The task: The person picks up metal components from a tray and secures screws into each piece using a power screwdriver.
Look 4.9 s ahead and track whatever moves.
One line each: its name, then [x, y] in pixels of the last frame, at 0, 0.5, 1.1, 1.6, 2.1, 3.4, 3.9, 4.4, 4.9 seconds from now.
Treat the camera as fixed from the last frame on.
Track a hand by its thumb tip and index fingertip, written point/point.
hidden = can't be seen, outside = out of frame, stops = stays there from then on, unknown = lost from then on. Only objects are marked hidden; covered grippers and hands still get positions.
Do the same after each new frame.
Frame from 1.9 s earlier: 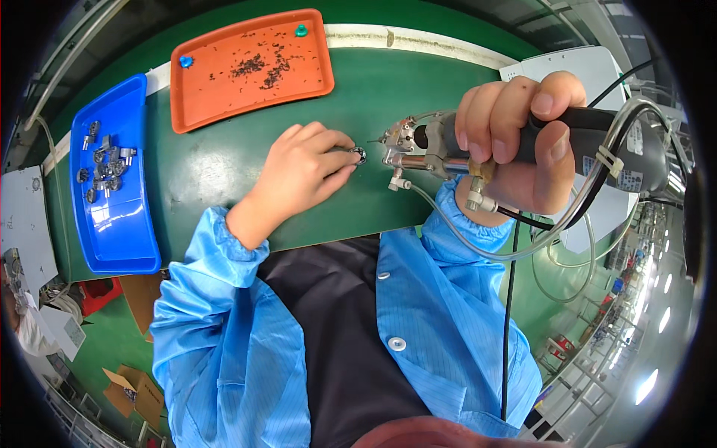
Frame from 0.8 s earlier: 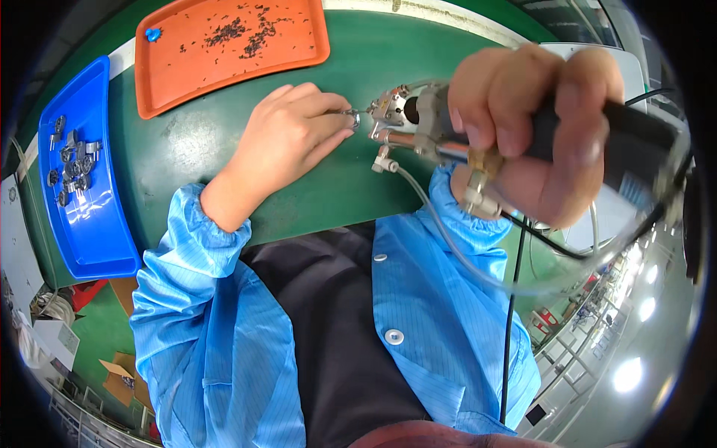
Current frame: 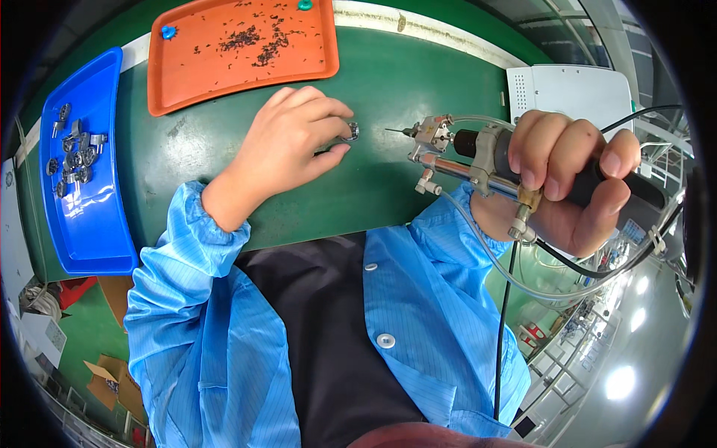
power screwdriver: [538, 166] [505, 168] [491, 171] [483, 156] [562, 229] [569, 173] [558, 175] [569, 171] [532, 160]
small round grey metal component: [351, 131] [350, 135] [352, 136] [335, 133] [263, 132] hidden hidden hidden hidden
small round grey metal component: hidden hidden hidden hidden hidden hidden [133, 2] [131, 13] [174, 69]
left hand: [339, 146]/[339, 135] [338, 147]/[340, 136] [333, 148]/[343, 137] [328, 143]/[334, 134] [252, 143]/[251, 135] [90, 45]/[88, 37] [145, 1]/outside [152, 5]/[151, 4] [275, 143]/[268, 133]
right hand: [625, 204]/[614, 161] [592, 236]/[576, 161] [547, 245]/[543, 162] [445, 144]/[468, 111] [612, 257]/[615, 212] [558, 186]/[560, 150] [547, 172]/[556, 143] [572, 164]/[561, 116] [533, 285]/[580, 322]

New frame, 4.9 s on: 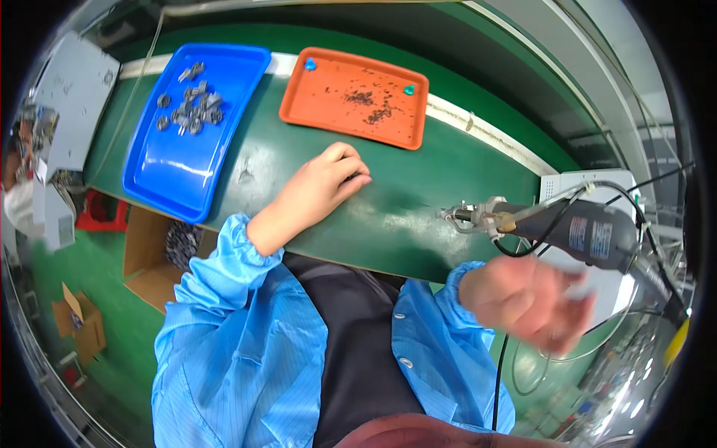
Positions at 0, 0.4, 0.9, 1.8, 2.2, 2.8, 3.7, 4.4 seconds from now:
small round grey metal component: [309, 93] [339, 173] [333, 186] [330, 193] [327, 194] [326, 204] stops
left hand: [365, 179]/[363, 171] [337, 194]/[339, 166] [330, 196]/[332, 172] [321, 204]/[323, 184] [314, 197]/[322, 178] [305, 201]/[316, 188] [331, 215]/[329, 195] [331, 214]/[327, 195]
right hand: [528, 309]/[567, 350] [340, 223]/[324, 201] [343, 190]/[347, 176] [343, 191]/[342, 186] [331, 204]/[340, 184] [338, 211]/[336, 194] [344, 201]/[347, 192] [343, 204]/[342, 196]

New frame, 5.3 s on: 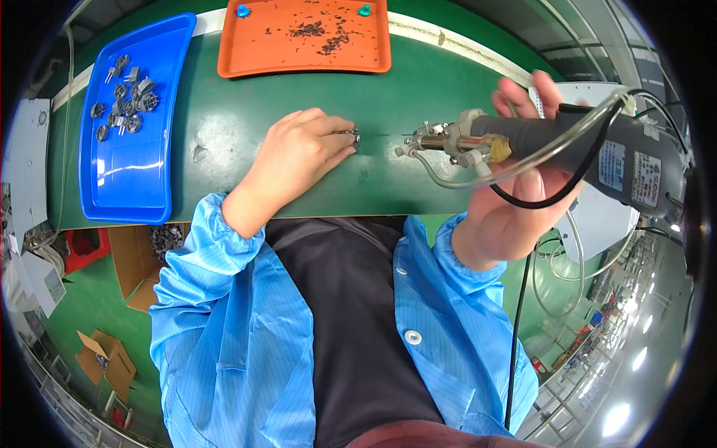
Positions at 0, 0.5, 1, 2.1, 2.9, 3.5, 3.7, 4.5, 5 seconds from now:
power screwdriver: [538, 146] [542, 128] [515, 111] [496, 106] [527, 124] [502, 116] [489, 112] [506, 119] [568, 146]
small round grey metal component: [353, 138] [381, 135] [380, 134] [381, 134] [381, 133] [383, 131] [380, 131] [381, 133] [136, 101]
left hand: [349, 151]/[348, 141] [369, 145]/[375, 136] [369, 145]/[374, 136] [370, 145]/[374, 134] [372, 143]/[376, 133] [369, 142]/[375, 131] [366, 144]/[373, 132] [372, 145]/[376, 136] [140, 113]/[136, 105]
right hand: [535, 171]/[597, 122] [577, 142]/[593, 106] [564, 140]/[572, 112] [549, 141]/[557, 112] [600, 167]/[594, 128] [593, 160]/[575, 116] [577, 160]/[558, 111] [497, 146]/[508, 113] [604, 174]/[601, 152]

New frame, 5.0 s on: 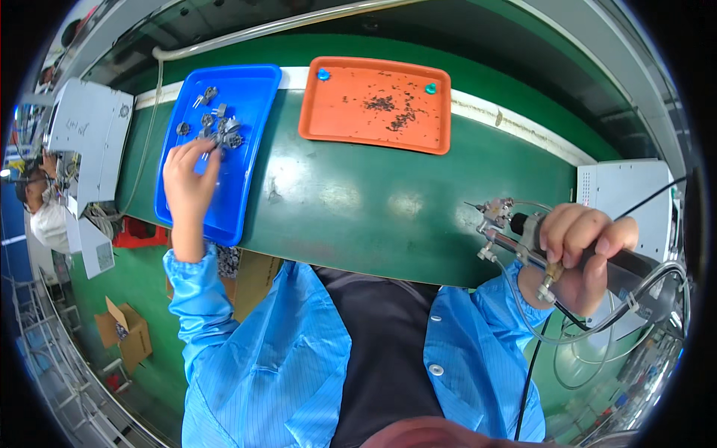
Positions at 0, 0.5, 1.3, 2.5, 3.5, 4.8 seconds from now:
power screwdriver: [566, 246] [581, 249] [555, 239] [516, 207] [516, 221] [569, 268]
small round grey metal component: hidden [368, 25] [431, 202] [429, 205] [427, 201] [376, 183]
left hand: [219, 155]/[215, 147] [366, 32]/[366, 5] [421, 211]/[427, 204] [424, 216]/[430, 207] [420, 210]/[425, 203] [363, 192]/[366, 185]
right hand: [598, 271]/[605, 245] [591, 270]/[606, 241] [598, 274]/[598, 235] [528, 200]/[532, 182] [577, 265]/[563, 222] [589, 287]/[597, 258]

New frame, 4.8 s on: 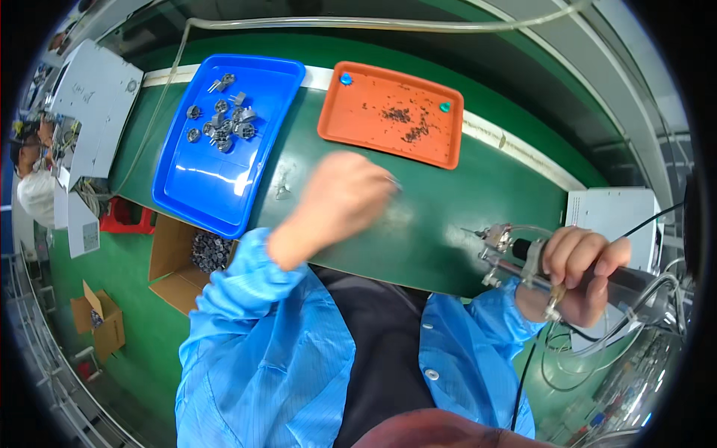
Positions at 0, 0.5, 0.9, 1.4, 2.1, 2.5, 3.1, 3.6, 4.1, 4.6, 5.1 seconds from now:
power screwdriver: [571, 269] [570, 248] [574, 253] [564, 246] [545, 236] [531, 229] [550, 244] [548, 251] [530, 239] [540, 245] [555, 249]
small round grey metal component: [394, 187] [241, 161] stops
left hand: [379, 195]/[383, 188] [289, 63]/[290, 49] [347, 30]/[347, 26] [428, 219]/[432, 210] [434, 226]/[436, 221] [431, 226]/[434, 220] [429, 226]/[436, 219] [429, 224]/[433, 218] [427, 226]/[433, 219] [430, 225]/[433, 218] [413, 167]/[419, 154]
right hand: [590, 283]/[595, 261] [589, 278]/[600, 249] [576, 272]/[584, 246] [596, 275]/[598, 240] [577, 259]/[575, 222] [569, 262]/[565, 224] [579, 257]/[578, 234] [585, 284]/[584, 245] [563, 274]/[561, 233] [585, 292]/[581, 251] [591, 279]/[595, 249]

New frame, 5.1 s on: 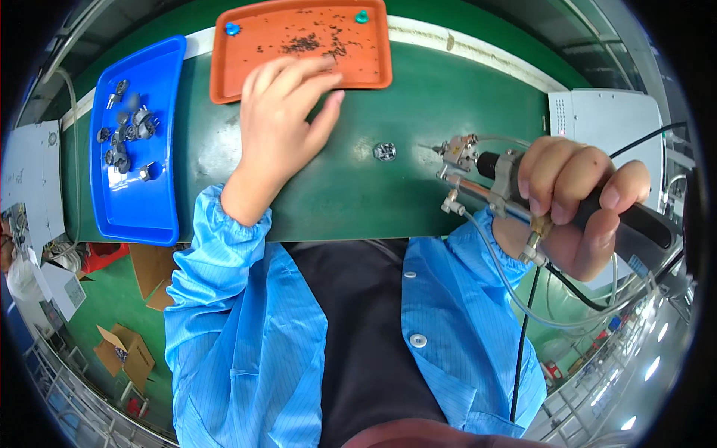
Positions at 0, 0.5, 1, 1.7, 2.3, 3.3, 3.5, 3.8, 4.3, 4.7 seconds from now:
power screwdriver: [555, 193] [560, 185] [525, 192] [514, 187] [517, 210] [575, 204] [580, 193] [580, 200] [555, 191] [542, 174]
small round grey metal component: hidden hidden hidden hidden hidden hidden hidden outside [392, 148] [394, 146]
left hand: [338, 99]/[340, 81] [379, 166]/[384, 156] [377, 163]/[385, 153] [378, 164]/[385, 153] [386, 165]/[387, 156] outside outside [326, 1]/outside [384, 162]/[386, 151] [384, 156]/[389, 146]
right hand: [613, 245]/[617, 197] [627, 236]/[625, 185] [593, 263]/[588, 190] [575, 263]/[578, 190] [468, 246]/[516, 193] [595, 228]/[622, 198] [576, 204]/[601, 177] [601, 216]/[624, 184] [592, 226]/[607, 183] [578, 219]/[596, 171]

